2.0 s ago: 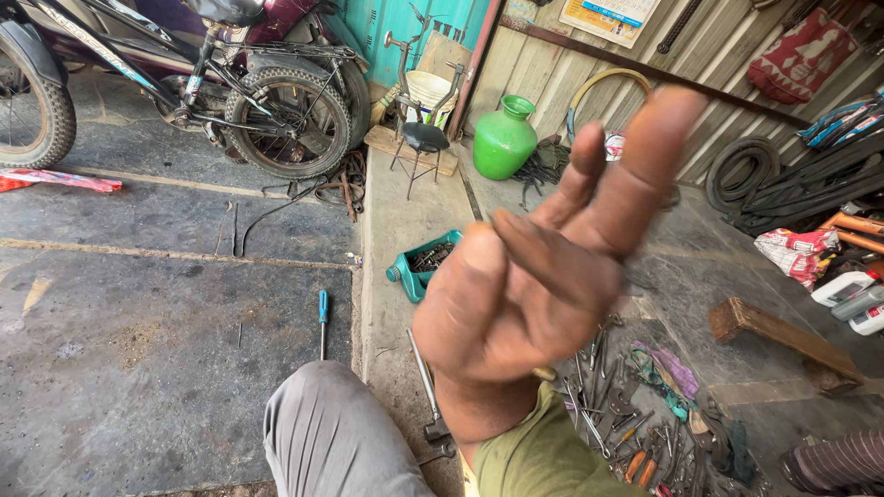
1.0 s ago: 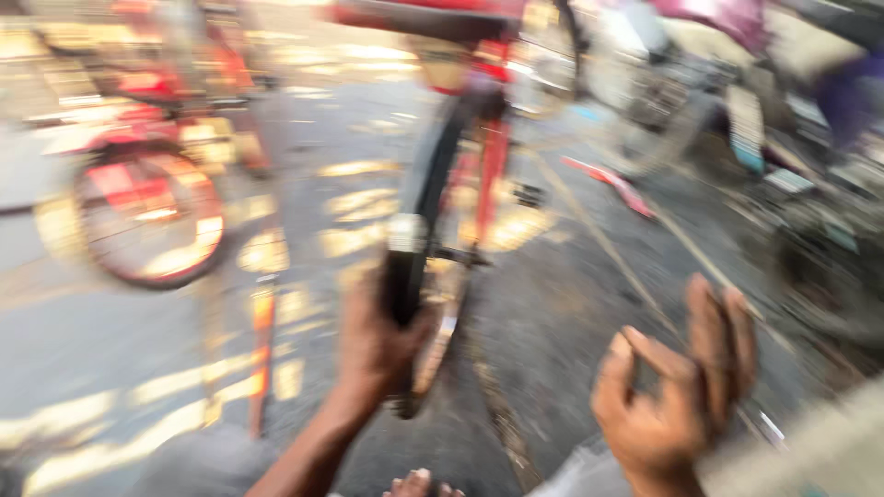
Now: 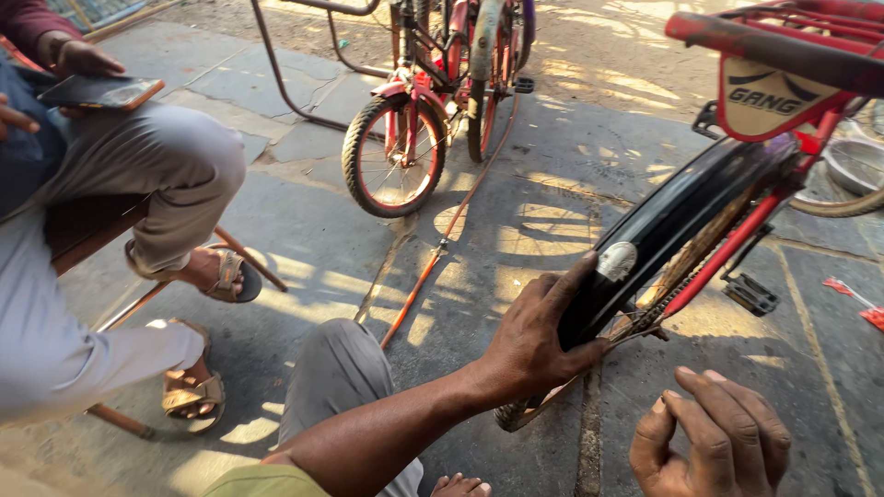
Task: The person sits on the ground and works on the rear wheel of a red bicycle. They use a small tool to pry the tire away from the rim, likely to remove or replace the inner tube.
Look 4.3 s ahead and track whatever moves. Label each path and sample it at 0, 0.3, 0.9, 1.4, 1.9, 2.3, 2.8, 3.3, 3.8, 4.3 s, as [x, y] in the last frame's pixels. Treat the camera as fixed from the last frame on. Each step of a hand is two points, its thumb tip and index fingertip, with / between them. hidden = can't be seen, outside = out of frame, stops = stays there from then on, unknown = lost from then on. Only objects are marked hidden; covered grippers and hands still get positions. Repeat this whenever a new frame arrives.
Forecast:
red bicycle with black rear mudguard: [732, 186] [731, 184] [709, 184] [707, 182] [717, 191] [709, 200] [705, 191] [683, 194] [652, 264] [679, 177]
left hand: [603, 352]/[587, 252] [603, 350]/[589, 252] [604, 350]/[590, 252] [606, 347]/[589, 249] [566, 446]/[633, 362] [562, 331]/[598, 307] [512, 294]/[582, 261] [535, 456]/[560, 413] [570, 428]/[579, 423] [511, 310]/[546, 347]
right hand: [664, 403]/[674, 398] [690, 415]/[711, 414] [673, 403]/[689, 400] [687, 406]/[700, 404] [716, 442]/[735, 443] [651, 397]/[660, 396] [688, 398]/[683, 388] [691, 363]/[692, 358] [658, 312]/[658, 312] [814, 441]/[814, 446]

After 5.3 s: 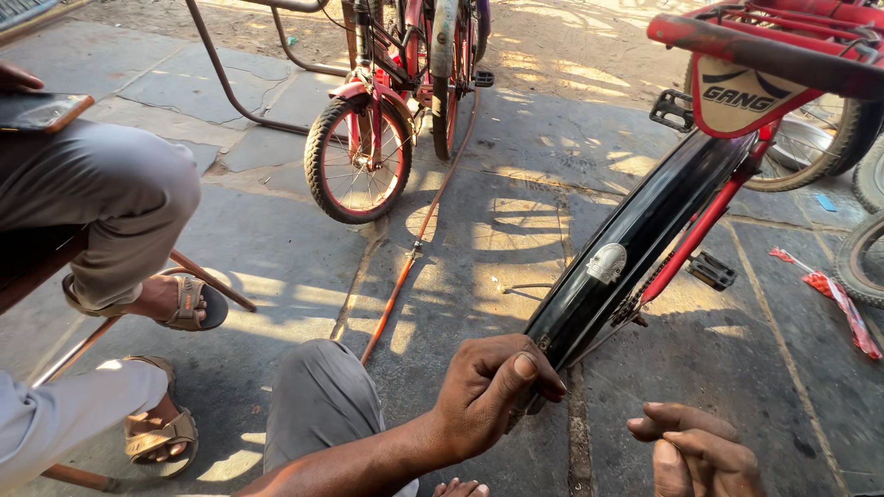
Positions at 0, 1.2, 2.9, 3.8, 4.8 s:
red bicycle with black rear mudguard: [698, 179] [686, 172] [687, 168] [689, 180] [668, 221]
left hand: [526, 355]/[553, 390] [523, 349]/[550, 383] [510, 347]/[534, 385] [510, 341]/[533, 377] [614, 299]/[551, 223]
right hand: [667, 437]/[680, 433] [701, 435]/[717, 414] [874, 488]/[853, 489] [655, 424]/[659, 419] [564, 345]/[566, 345]

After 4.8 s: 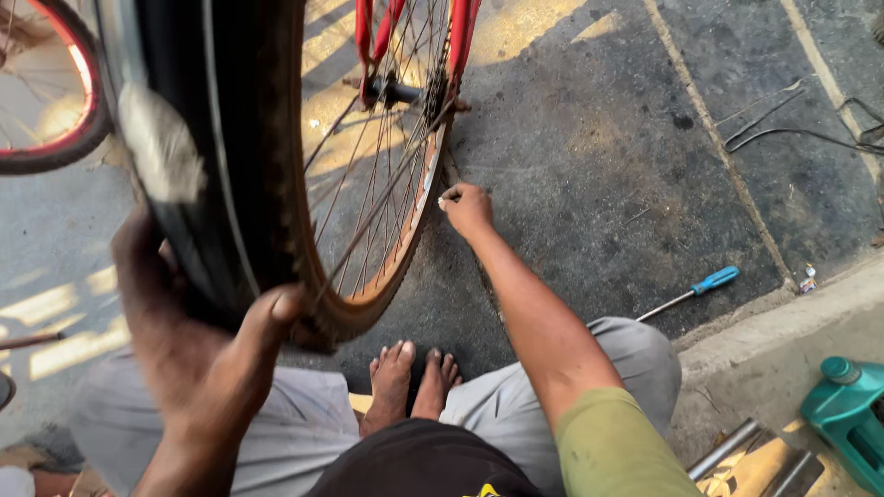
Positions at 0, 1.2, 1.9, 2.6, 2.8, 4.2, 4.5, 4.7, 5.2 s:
red bicycle with black rear mudguard: [318, 110] [353, 103] [330, 112] [328, 127] [332, 126] outside outside outside [407, 24]
left hand: [294, 295]/[166, 207] [325, 276]/[215, 220] [292, 301]/[131, 285] [313, 308]/[219, 274] [322, 311]/[228, 274] outside outside outside outside
right hand: [443, 200]/[446, 197] [422, 229]/[427, 226] [427, 232]/[431, 230] [424, 232]/[427, 233] [425, 232]/[426, 231] [444, 245]/[438, 240] [441, 234]/[440, 223] [453, 229]/[454, 222] [464, 229]/[456, 225]

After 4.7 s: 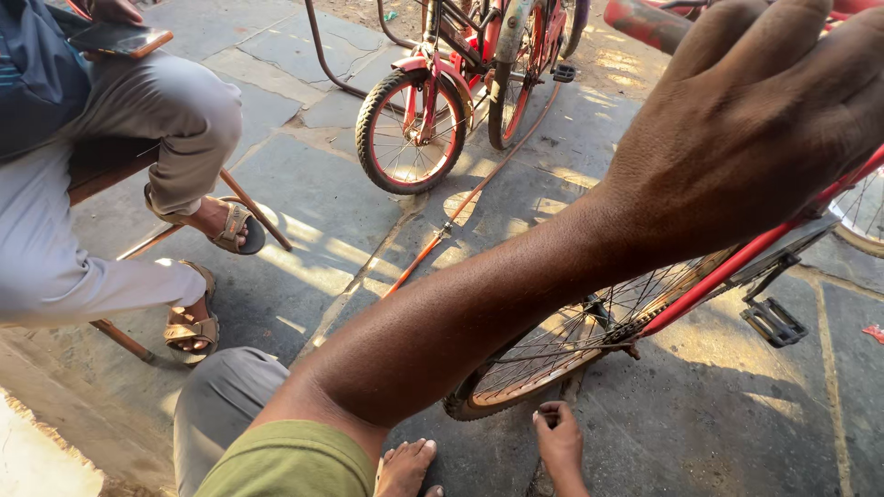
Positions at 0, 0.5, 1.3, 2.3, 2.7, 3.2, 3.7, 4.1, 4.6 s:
red bicycle with black rear mudguard: [718, 262] [693, 300] [707, 228] [585, 242] [591, 263] [596, 271] [589, 270] [590, 279] [587, 280]
left hand: [849, 109]/outside [878, 190]/outside [536, 338]/[515, 246] [492, 314]/[469, 245] [500, 327]/[475, 256] [503, 337]/[482, 261] [507, 331]/[487, 258] stops
right hand: [538, 416]/[542, 412] [544, 425]/[538, 415] [708, 389]/[709, 392] [537, 336]/[541, 342] [521, 357]/[522, 365] [521, 370]/[521, 373] [497, 378]/[497, 382] [502, 382]/[503, 388] [507, 381]/[508, 387]

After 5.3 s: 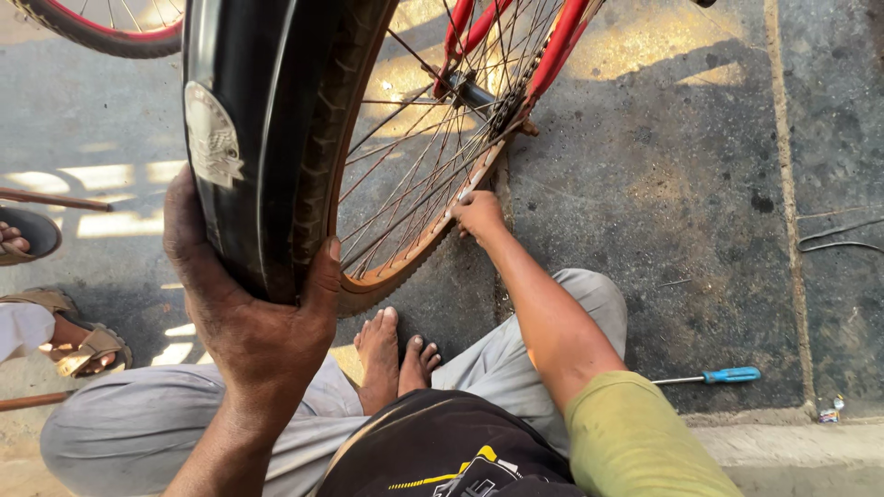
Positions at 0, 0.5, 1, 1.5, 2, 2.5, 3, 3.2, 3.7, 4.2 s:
red bicycle with black rear mudguard: [380, 104] [381, 107] [386, 108] [380, 108] [375, 111] [376, 111] [371, 111] [369, 114] stops
left hand: [335, 241]/[183, 190] [337, 231]/[197, 175] [339, 230]/[203, 171] [334, 234]/[192, 177] [334, 233]/[190, 177] [335, 230]/[193, 172] [329, 235]/[189, 178] [328, 231]/[182, 173] [321, 228]/[176, 173] [322, 226]/[174, 172]
right hand: [452, 209]/[455, 211] [447, 206]/[452, 213] [450, 220]/[453, 222] [461, 214]/[467, 218] [448, 227]/[446, 223] [449, 233]/[448, 228] [444, 241]/[444, 232] [446, 235]/[448, 228] [444, 235]/[444, 228] [457, 217]/[458, 213]

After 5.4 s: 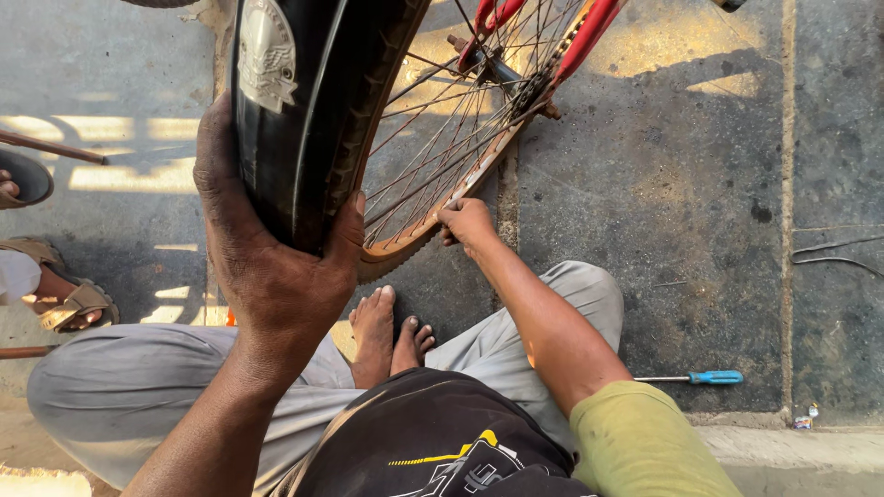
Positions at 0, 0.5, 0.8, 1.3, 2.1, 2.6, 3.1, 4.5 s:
red bicycle with black rear mudguard: [401, 90] [412, 90] [430, 84] outside outside outside [373, 27] [414, 67]
left hand: [354, 200]/[222, 130] [362, 193]/[230, 118] [365, 192]/[236, 118] [426, 216]/[290, 108] [376, 230]/[204, 116] [328, 209]/[168, 126] [327, 161]/[119, 87] [342, 208]/[184, 135]
right hand: [437, 212]/[440, 217] [433, 213]/[437, 219] [436, 219]/[438, 224] [440, 264]/[429, 250] [439, 248]/[426, 232] [456, 216]/[466, 210] [454, 151]/[458, 148] [452, 207]/[451, 201]

